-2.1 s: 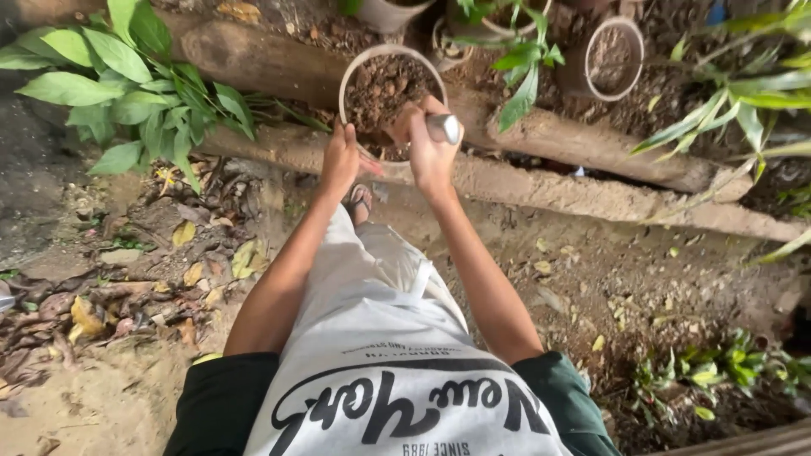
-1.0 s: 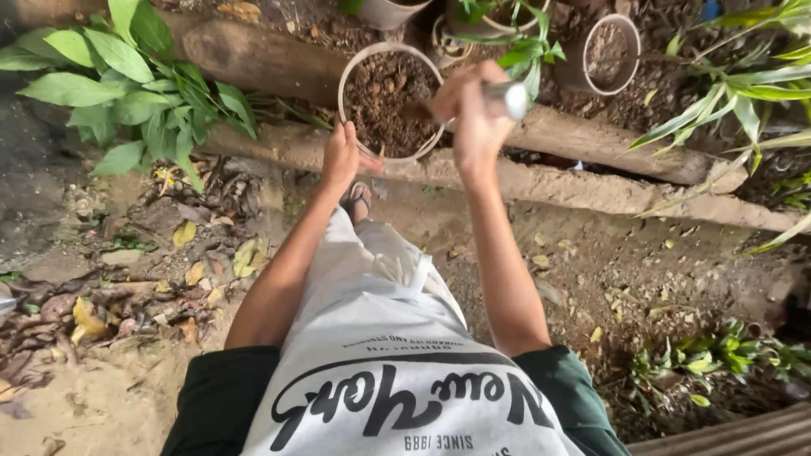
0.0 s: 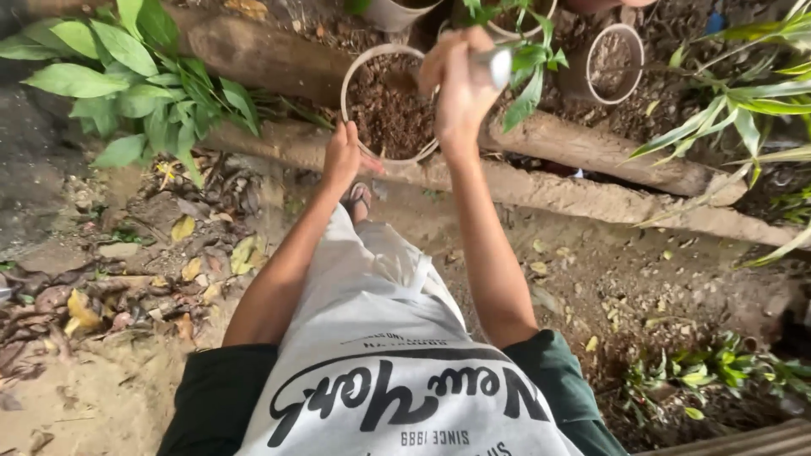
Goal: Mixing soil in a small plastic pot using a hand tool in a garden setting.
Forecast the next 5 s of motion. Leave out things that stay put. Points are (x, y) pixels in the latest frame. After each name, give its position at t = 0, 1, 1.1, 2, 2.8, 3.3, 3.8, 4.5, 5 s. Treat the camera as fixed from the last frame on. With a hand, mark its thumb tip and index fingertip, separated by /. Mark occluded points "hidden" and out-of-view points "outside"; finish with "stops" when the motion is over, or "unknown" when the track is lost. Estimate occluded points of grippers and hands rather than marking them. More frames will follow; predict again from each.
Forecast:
metal knife-like hand tool: (454, 76) (480, 49) (435, 102) (460, 88) (444, 100) (441, 106) (443, 119) (454, 108) (439, 133)
left hand: (352, 123)/(353, 116) (344, 124)/(351, 129) (344, 124)/(352, 134) (343, 123)/(349, 126) (346, 122)/(350, 125) (356, 119)/(348, 123) (368, 124)/(344, 120) (367, 126)/(354, 121) (372, 126)/(352, 112)
right hand: (443, 48)/(430, 63) (482, 28)/(474, 46) (441, 66)/(429, 80) (478, 59)/(466, 73) (454, 76)/(445, 88) (445, 89)/(439, 101) (450, 132)/(455, 120) (477, 110)/(470, 107) (474, 131)/(452, 123)

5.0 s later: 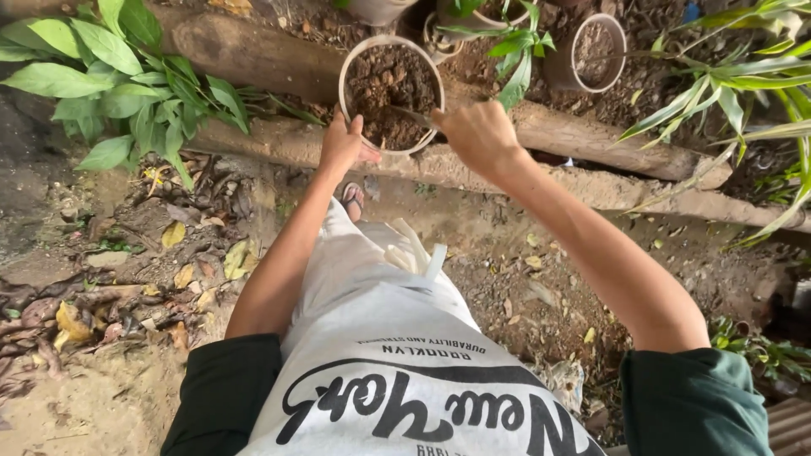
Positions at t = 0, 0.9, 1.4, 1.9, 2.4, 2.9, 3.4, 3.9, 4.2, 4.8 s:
metal knife-like hand tool: (430, 122) (422, 113) (449, 110) (409, 118) (429, 100) (422, 116) (430, 117) (424, 113) (425, 120) (445, 60)
right hand: (464, 118)/(442, 111) (448, 129)/(438, 120) (452, 118)/(451, 111) (426, 147)/(422, 129) (437, 108)/(460, 116) (452, 117)/(423, 103) (440, 122)/(440, 111) (454, 125)/(430, 119) (439, 131)/(419, 119) (444, 51)/(451, 48)

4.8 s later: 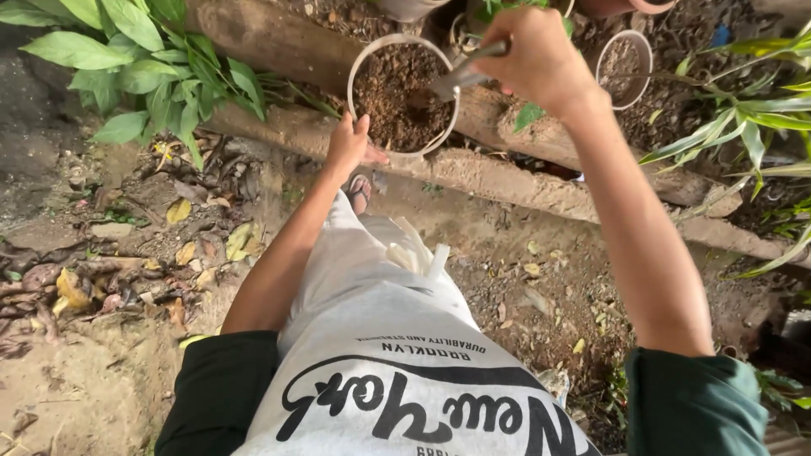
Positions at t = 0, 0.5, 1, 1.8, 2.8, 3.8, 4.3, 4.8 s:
metal knife-like hand tool: (470, 71) (474, 28) (453, 49) (437, 61) (451, 82) (459, 98) (446, 75) (458, 98)
right hand: (471, 62)/(477, 59) outside (442, 17)/(436, 41) (440, 27)/(436, 41) (456, 60)/(444, 80) (472, 67)/(462, 78) (464, 31)/(453, 45) (462, 75)/(452, 96)

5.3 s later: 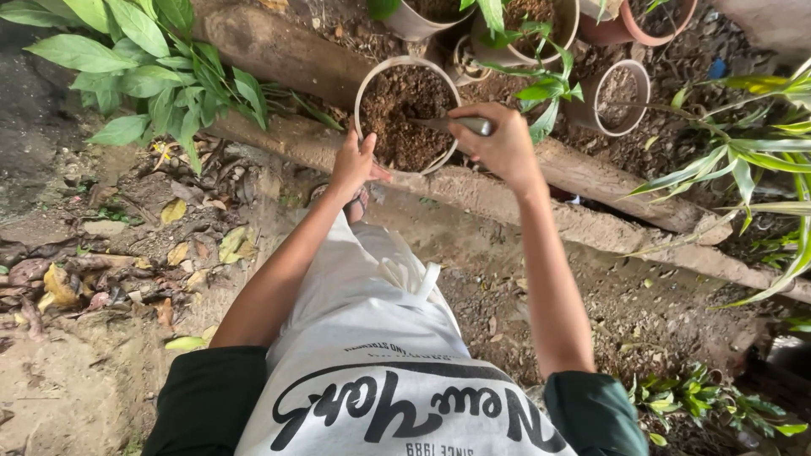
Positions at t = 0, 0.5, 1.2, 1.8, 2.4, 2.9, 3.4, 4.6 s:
metal knife-like hand tool: (450, 125) (463, 121) (453, 121) (434, 150) (459, 142) (452, 137) (433, 145) (473, 101)
right hand: (448, 135)/(447, 117) (486, 140)/(460, 119) (481, 129)/(453, 121) (449, 171)/(432, 158) (469, 170)/(459, 136) (473, 154)/(454, 139) (445, 168)/(431, 160) (491, 62)/(487, 75)

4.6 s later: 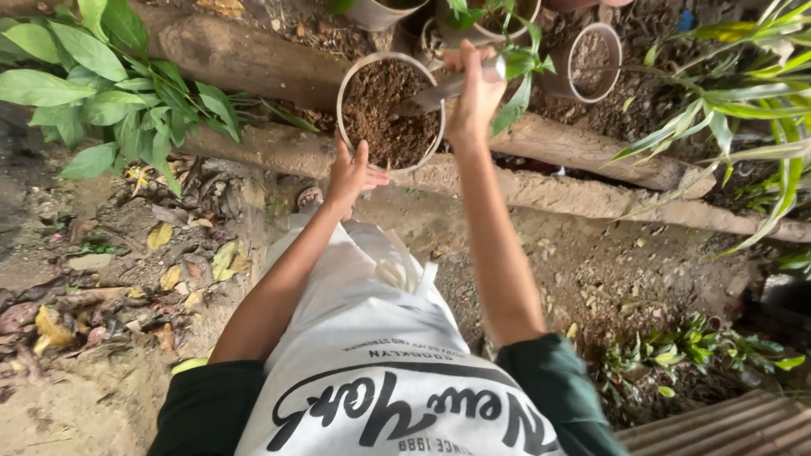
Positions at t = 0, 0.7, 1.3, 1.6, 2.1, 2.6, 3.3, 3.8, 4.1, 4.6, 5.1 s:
metal knife-like hand tool: (447, 90) (452, 102) (450, 107) (443, 119) (443, 119) (450, 117) (458, 135) (445, 85) (440, 127) (453, 110) (442, 119)
right hand: (460, 48)/(457, 62) (472, 62)/(473, 69) (463, 79)/(457, 101) (437, 96)/(432, 117) (441, 93)/(434, 113) (457, 87)/(451, 104) (490, 115)/(485, 128) (454, 58)/(451, 63) (439, 101)/(443, 116) (451, 76)/(452, 88) (439, 98)/(439, 122)

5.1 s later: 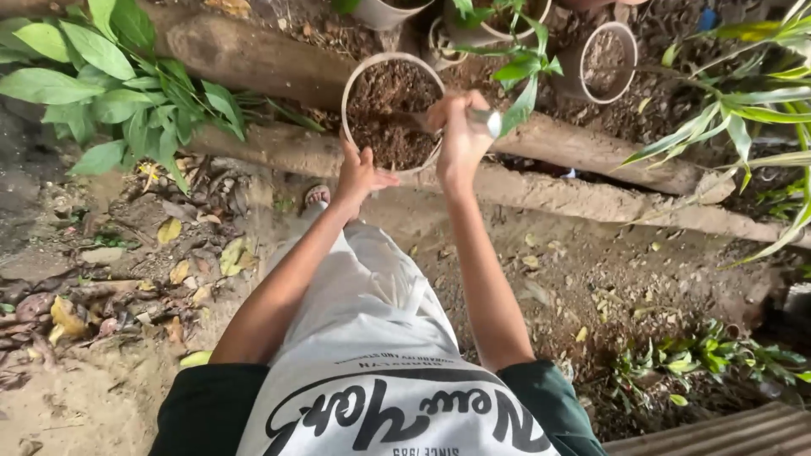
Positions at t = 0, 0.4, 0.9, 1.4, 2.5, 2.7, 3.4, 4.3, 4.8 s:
metal knife-like hand tool: (450, 122) (445, 125) (450, 102) (457, 110) (438, 106) (453, 91) (436, 120) (394, 136) (394, 136)
beige plastic pot of soil: (394, 114) (393, 114) (392, 114) (395, 113) (393, 112) (396, 114) (384, 117) (377, 109) (372, 110)
left hand: (368, 149)/(341, 135) (364, 144)/(339, 136) (370, 145)/(339, 133) (364, 145)/(338, 136) (374, 145)/(341, 127) (376, 145)/(343, 126) (354, 144)/(334, 140) (336, 131)/(320, 127) (315, 131)/(307, 131)
right hand: (447, 100)/(447, 124) (444, 99)/(443, 121) (453, 76)/(450, 91) (457, 85)/(450, 107) (437, 84)/(434, 93) (455, 63)/(449, 78) (434, 94)/(425, 118) (376, 131)/(378, 120) (380, 146)/(390, 115)

